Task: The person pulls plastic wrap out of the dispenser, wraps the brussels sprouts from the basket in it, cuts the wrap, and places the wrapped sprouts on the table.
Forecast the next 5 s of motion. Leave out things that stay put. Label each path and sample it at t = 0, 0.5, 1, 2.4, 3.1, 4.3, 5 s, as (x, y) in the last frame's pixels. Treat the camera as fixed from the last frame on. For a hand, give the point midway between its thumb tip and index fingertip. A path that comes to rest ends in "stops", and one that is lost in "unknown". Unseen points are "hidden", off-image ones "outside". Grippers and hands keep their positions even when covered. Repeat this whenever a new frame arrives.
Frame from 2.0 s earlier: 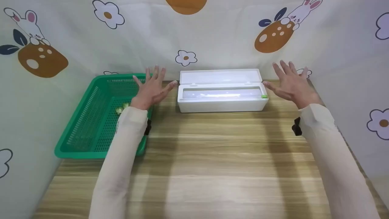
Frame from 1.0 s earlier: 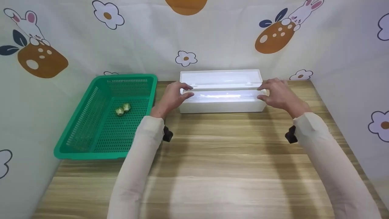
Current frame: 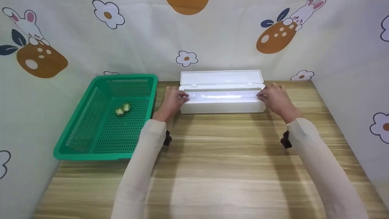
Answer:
clear plastic wrap sheet: (223, 97) (223, 97) (223, 96) (223, 92) (222, 88) (224, 79) (224, 73)
left hand: (187, 100) (185, 100) (187, 100) (189, 89) (185, 84) (181, 67) (179, 52)
right hand: (256, 99) (257, 99) (257, 95) (255, 88) (255, 84) (263, 66) (268, 50)

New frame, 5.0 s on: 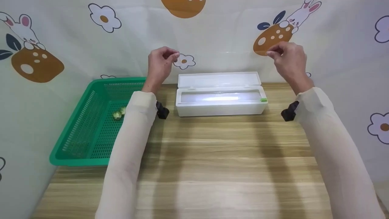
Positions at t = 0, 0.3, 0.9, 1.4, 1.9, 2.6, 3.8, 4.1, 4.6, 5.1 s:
clear plastic wrap sheet: (222, 75) (222, 72) (223, 66) (223, 63) (225, 69) (225, 88) (225, 128) (224, 130) stops
left hand: (176, 55) (176, 48) (174, 36) (173, 33) (172, 44) (170, 84) (183, 158) (183, 161) (184, 163) (185, 164)
right hand: (265, 53) (268, 46) (274, 34) (276, 29) (279, 42) (284, 79) (272, 154) (265, 159) (259, 161) (259, 159)

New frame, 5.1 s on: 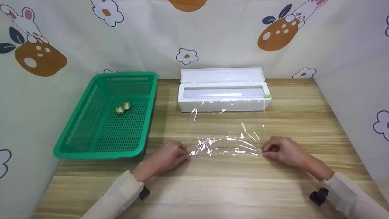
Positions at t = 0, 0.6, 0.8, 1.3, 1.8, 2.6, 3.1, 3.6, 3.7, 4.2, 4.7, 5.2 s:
green brussels sprout: (120, 110) (120, 110) (120, 110) (120, 110) (120, 110) (120, 110) (120, 110) (120, 110) (120, 110) (120, 110) (119, 107) (118, 92)
left hand: (187, 159) (173, 133) (158, 114) (133, 93) (116, 82) (111, 84) (112, 96) (110, 103) (110, 103) (117, 109) (112, 108) (112, 92)
right hand: (261, 156) (264, 147) (264, 146) (263, 149) stops

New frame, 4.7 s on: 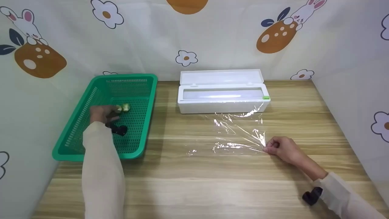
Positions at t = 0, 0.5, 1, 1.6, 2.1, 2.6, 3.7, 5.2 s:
green brussels sprout: (119, 109) (118, 94) (120, 81) (139, 75) (171, 85) (207, 110) (198, 145) (225, 135)
left hand: (112, 110) (111, 93) (114, 80) (135, 73) (167, 84) (202, 110) (195, 144) (221, 136)

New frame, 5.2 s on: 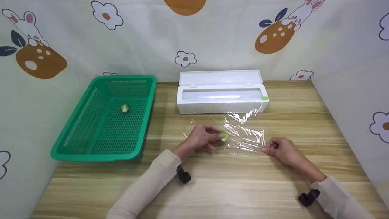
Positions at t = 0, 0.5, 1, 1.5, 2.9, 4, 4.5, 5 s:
left hand: (220, 137) (223, 139) (219, 142) (194, 147) (187, 147) (186, 138) (193, 137) (215, 143)
right hand: (262, 151) (262, 152) (262, 153) (267, 152) (261, 150) (259, 144) (256, 134) (237, 147)

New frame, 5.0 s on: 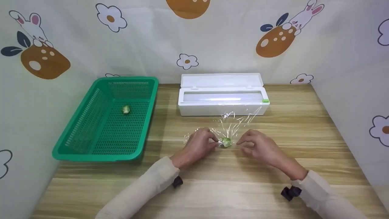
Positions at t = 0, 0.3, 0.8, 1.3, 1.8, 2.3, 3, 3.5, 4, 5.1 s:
clear plastic wrap sheet: (226, 128) (225, 128) (225, 125) (225, 123) (226, 121) (224, 121) (224, 120) (224, 119) (224, 117) (224, 115)
green brussels sprout: (226, 142) (227, 142) (226, 139) (225, 136) (227, 134) (225, 131) (225, 128) (224, 125) (224, 122) (223, 119)
left hand: (216, 145) (220, 144) (221, 144) (220, 138) (223, 135) (220, 131) (220, 129) (220, 127) (220, 125) (216, 121)
right hand: (238, 149) (230, 148) (228, 144) (225, 140) (227, 136) (224, 135) (225, 132) (224, 128) (223, 125) (225, 119)

